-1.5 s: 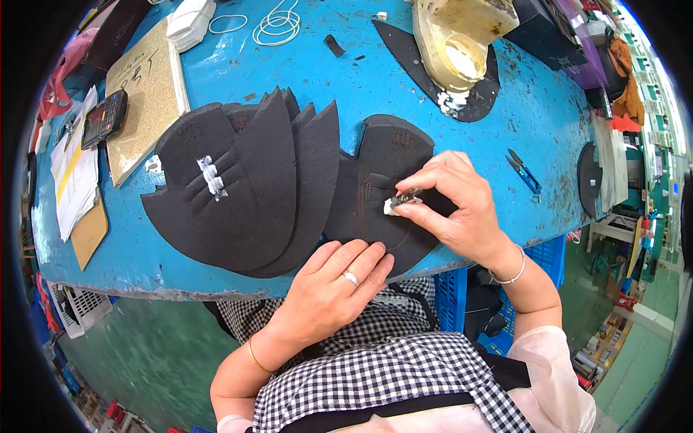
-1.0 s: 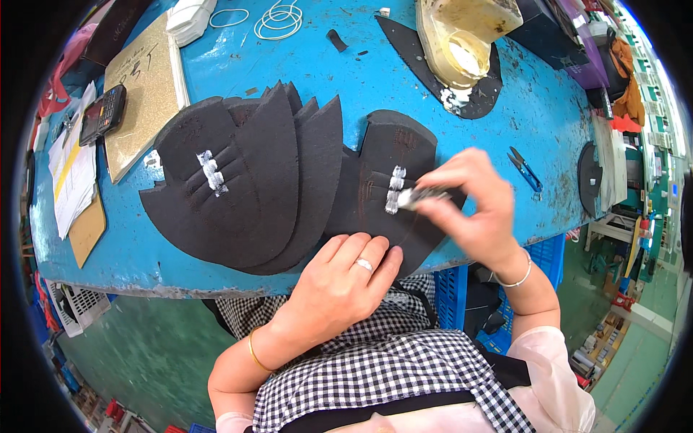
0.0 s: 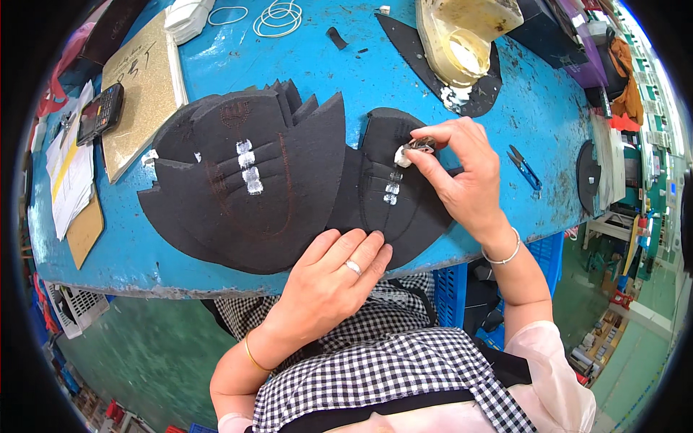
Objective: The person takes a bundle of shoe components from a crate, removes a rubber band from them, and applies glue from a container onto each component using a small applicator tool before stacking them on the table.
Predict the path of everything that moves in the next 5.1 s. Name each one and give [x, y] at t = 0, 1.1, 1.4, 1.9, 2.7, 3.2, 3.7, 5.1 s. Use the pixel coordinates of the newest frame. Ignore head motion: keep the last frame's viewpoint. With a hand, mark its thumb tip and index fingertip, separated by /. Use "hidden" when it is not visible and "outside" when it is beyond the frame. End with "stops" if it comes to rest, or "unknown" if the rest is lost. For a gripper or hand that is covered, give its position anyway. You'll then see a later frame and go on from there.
metal clip glue applicator: [414, 149] [474, 54] [484, 80] [410, 155] [471, 146] [410, 150] [496, 133] [492, 77]
black shoe upper: [390, 188] [390, 188] [213, 170] [213, 173] [213, 173] hidden hidden hidden
black shoe upper: hidden [388, 188] [388, 188] [388, 188] [274, 175] [237, 167] [237, 167] hidden
black shoe upper: hidden hidden hidden hidden [415, 187] [415, 187] [404, 207] [233, 171]
black shoe upper: hidden hidden hidden hidden hidden hidden [401, 125] [390, 198]
left hand: [371, 277]/[383, 250] [306, 268]/[323, 264] [289, 239]/[295, 227] [378, 279]/[385, 254] [313, 276]/[321, 262] [378, 275]/[388, 247] [406, 296]/[428, 281] [378, 276]/[399, 253]
right hand: [405, 160]/[417, 144] [480, 53]/[483, 46] [482, 85]/[487, 76] [406, 167]/[415, 150] [473, 144]/[473, 130] [404, 162]/[414, 147] [504, 134]/[501, 120] [493, 78]/[494, 71]

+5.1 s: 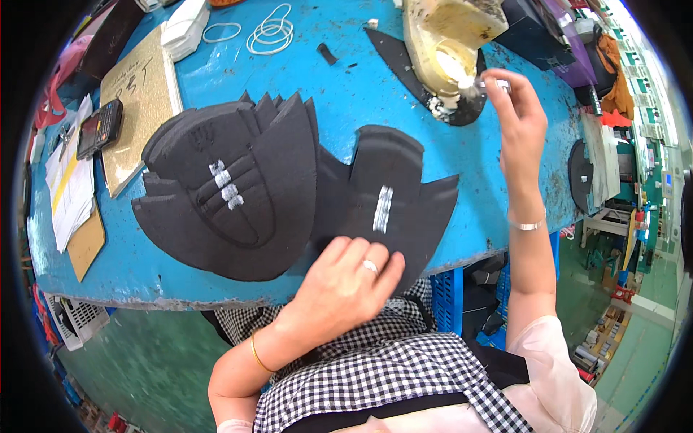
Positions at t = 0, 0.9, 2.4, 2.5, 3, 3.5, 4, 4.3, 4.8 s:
metal clip glue applicator: [481, 84] [419, 171] [478, 87] stops
stack of glue-marked black shoe uppers: [227, 189] [227, 189] [227, 189] [227, 189] [222, 189] [266, 185] [391, 204] [556, 120] [567, 128]
black shoe upper: [383, 209] [235, 177] hidden hidden hidden hidden hidden hidden hidden
black shoe upper: hidden [382, 198] [265, 180] [260, 179] [233, 182] [293, 231] [407, 237] [573, 130] [580, 127]
left hand: [375, 286]/[395, 263] [365, 285]/[372, 263] [301, 281]/[310, 269] [266, 287]/[238, 263] [197, 215]/[180, 181] [247, 262]/[155, 173] [325, 268]/[266, 176] [361, 255]/[369, 217] [339, 250]/[355, 225]
right hand: [482, 85]/[482, 79] [420, 174]/[427, 155] [483, 114]/[487, 98] [443, 143]/[436, 123] [276, 177]/[306, 108] [329, 221]/[337, 93] [428, 233]/[426, 165] [566, 147]/[556, 133] [567, 176]/[559, 164]

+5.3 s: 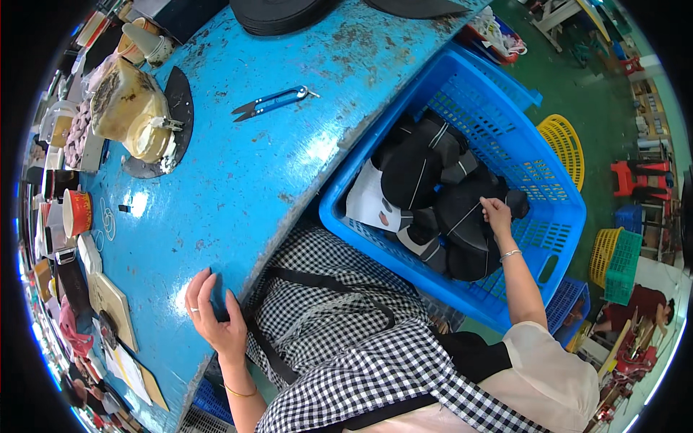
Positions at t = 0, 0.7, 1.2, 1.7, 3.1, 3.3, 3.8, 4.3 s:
bundle of black shoe uppers: [468, 211] [459, 203] [466, 176] [224, 254] [224, 257] [234, 266] [221, 292] [204, 275]
white rubber band: [466, 216] [454, 206] [460, 173] [226, 270] [212, 294] [199, 305] [100, 246] [97, 251]
black shoe upper: hidden hidden hidden hidden [216, 264] [229, 276] [218, 297] [203, 276]
left hand: [225, 294]/[212, 277] [217, 281]/[213, 272] [219, 281]/[208, 265] [225, 324]/[198, 289] [225, 347]/[214, 352] [199, 360]/[200, 369] [103, 237]/[103, 236] [252, 337]/[227, 316]
right hand: [479, 200]/[481, 202] [477, 206]/[478, 214] [493, 172]/[489, 156] [270, 258]/[249, 185] [251, 242]/[235, 240] [262, 246]/[241, 230] [236, 284]/[227, 254] [234, 220]/[251, 215]

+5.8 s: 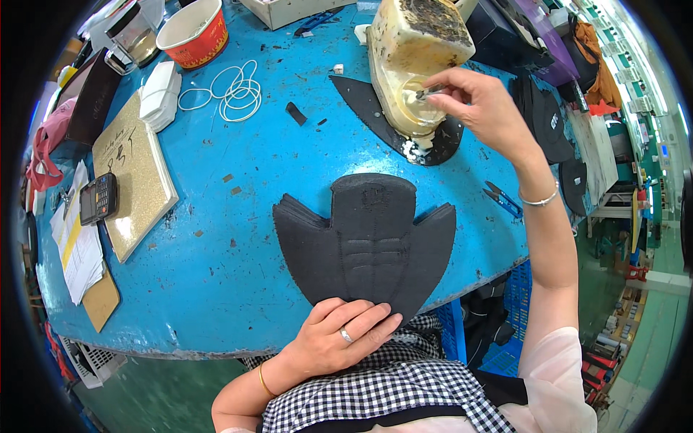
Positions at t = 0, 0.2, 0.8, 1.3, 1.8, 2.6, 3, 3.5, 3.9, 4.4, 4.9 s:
metal clip glue applicator: [424, 94] [425, 101] [391, 261] [384, 270] [470, 202] [379, 266] [442, 94] [443, 109] [384, 256] [401, 258] [379, 273]
black shoe upper: [371, 254] [371, 254] [371, 254] [371, 254] [312, 267] [214, 250] [214, 250] hidden hidden hidden hidden
black shoe upper: hidden hidden hidden hidden [395, 198] [395, 198] [345, 266] [212, 251] [212, 251] [212, 251] hidden
left hand: [382, 334]/[396, 321] [383, 334]/[397, 320] [391, 337]/[397, 317] [391, 339]/[396, 319] [325, 352]/[344, 335] [377, 340]/[384, 320] [344, 360]/[371, 337] [348, 350]/[353, 335] [378, 338]/[386, 317] [377, 336]/[388, 316] [369, 333]/[387, 314]
right hand: [432, 97]/[432, 87] [436, 105]/[435, 93] [395, 261]/[394, 243] [387, 273]/[393, 253] [505, 184]/[482, 173] [382, 274]/[390, 257] [449, 89]/[450, 80] [447, 104]/[446, 96] [387, 251]/[391, 232] [410, 256]/[416, 238] [384, 277]/[387, 259]

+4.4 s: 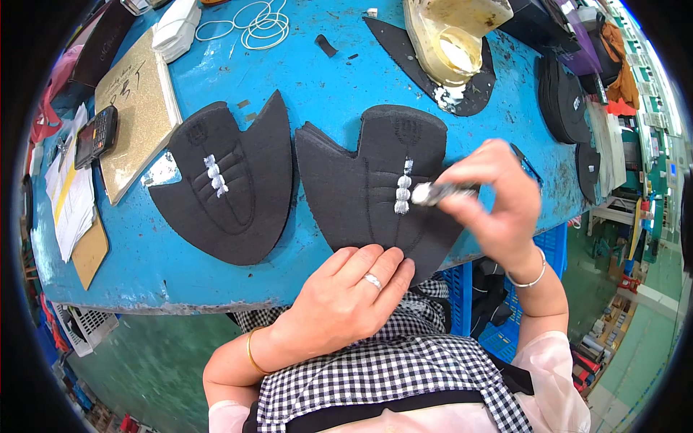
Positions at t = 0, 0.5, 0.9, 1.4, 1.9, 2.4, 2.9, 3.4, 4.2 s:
metal clip glue applicator: [435, 193] [409, 209] [410, 210] [447, 175] [416, 164] [479, 60] [469, 60] [412, 198] [515, 129]
black shoe upper: hidden [392, 199] [392, 199] [233, 161] [227, 164] [227, 164] hidden hidden hidden
black shoe upper: hidden hidden hidden [396, 189] [396, 189] [406, 193] [229, 172] stops
black shoe upper: hidden hidden hidden hidden hidden hidden [394, 190] [394, 190] [417, 238]
left hand: [391, 290]/[407, 266] [384, 285]/[406, 264] [385, 286]/[405, 265] [281, 252]/[284, 223] [388, 294]/[400, 267] [387, 297]/[402, 269] [264, 286]/[268, 262] [387, 299]/[398, 271] [385, 338]/[407, 333]
right hand: [439, 199]/[449, 177] [408, 220]/[415, 198] [411, 216]/[421, 197] [450, 178]/[455, 159] [415, 176]/[428, 159] [492, 57]/[491, 51] [476, 60]/[479, 49] [415, 203]/[419, 182] [538, 127]/[527, 115]

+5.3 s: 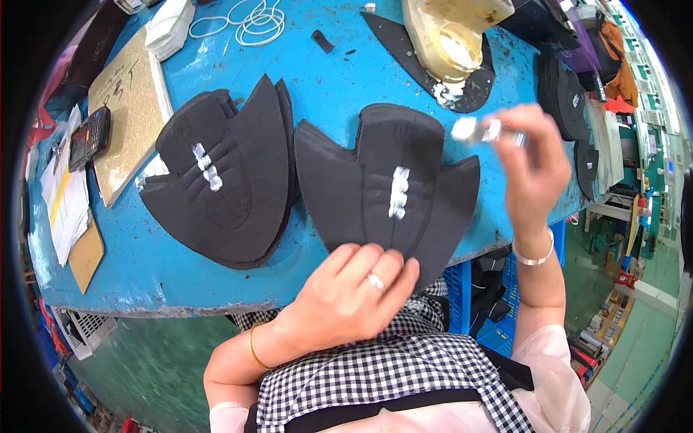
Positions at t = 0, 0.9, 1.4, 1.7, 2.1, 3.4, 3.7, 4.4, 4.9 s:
metal clip glue applicator: [483, 131] [450, 141] [407, 191] [474, 147] [422, 186] [465, 37] [468, 61] [410, 154] [481, 137]
black shoe upper: [396, 194] [209, 170] [209, 170] [209, 170] hidden hidden hidden hidden hidden
black shoe upper: hidden [391, 188] [391, 188] [393, 203] [226, 175] [226, 175] hidden hidden hidden
black shoe upper: hidden hidden hidden hidden [390, 186] [141, 183] [192, 174] [204, 184] [204, 184]
black shoe upper: hidden hidden hidden hidden hidden [392, 188] [392, 188] [392, 188] [394, 215]
left hand: [384, 295]/[409, 271] [382, 296]/[391, 279] [388, 287]/[399, 263] [382, 305]/[414, 278] [320, 284]/[327, 254] [220, 334]/[222, 337] [222, 263]/[220, 255] [384, 286]/[395, 256] [373, 284]/[399, 259]
right hand: [477, 136]/[486, 120] [460, 134]/[463, 122] [408, 198]/[419, 182] [479, 146]/[481, 129] [420, 192]/[425, 175] [468, 38]/[471, 30] [469, 65]/[474, 55] [408, 166]/[419, 149] [486, 136]/[487, 124]

